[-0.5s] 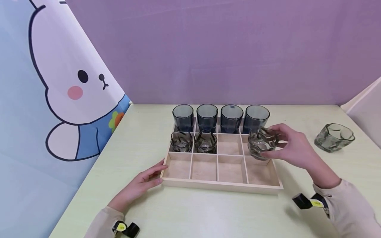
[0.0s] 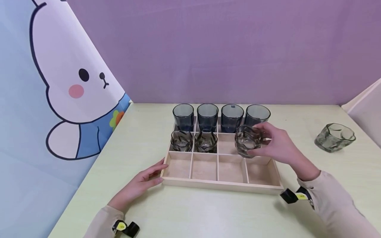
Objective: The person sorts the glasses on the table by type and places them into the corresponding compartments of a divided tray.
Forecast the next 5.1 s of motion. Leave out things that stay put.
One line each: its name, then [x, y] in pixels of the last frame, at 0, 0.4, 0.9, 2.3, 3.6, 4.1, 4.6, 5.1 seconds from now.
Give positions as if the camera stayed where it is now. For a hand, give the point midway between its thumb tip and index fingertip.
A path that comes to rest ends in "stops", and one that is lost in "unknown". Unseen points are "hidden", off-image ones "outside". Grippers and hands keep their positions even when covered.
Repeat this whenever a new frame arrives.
short faceted smoky glass: [249, 141] [239, 141] [234, 139] [230, 142] stops
right hand: [249, 141] [240, 140] [236, 136] [235, 141] [283, 131] [311, 127] [337, 122] [348, 128]

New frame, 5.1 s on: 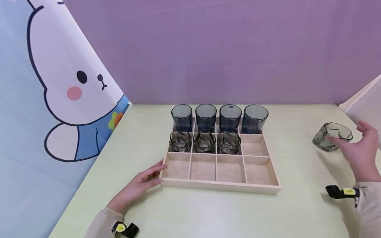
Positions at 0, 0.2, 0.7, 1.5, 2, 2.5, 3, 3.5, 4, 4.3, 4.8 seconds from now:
short faceted smoky glass: [332, 137] [332, 137] [332, 137] [327, 138] [313, 139] [298, 138] [288, 138] [281, 138] [270, 139] [261, 139] [253, 140]
right hand: [345, 128] [344, 130] [337, 132] [330, 135] [316, 135] [302, 133] [291, 133] [285, 133] [273, 134] [264, 135] [257, 138]

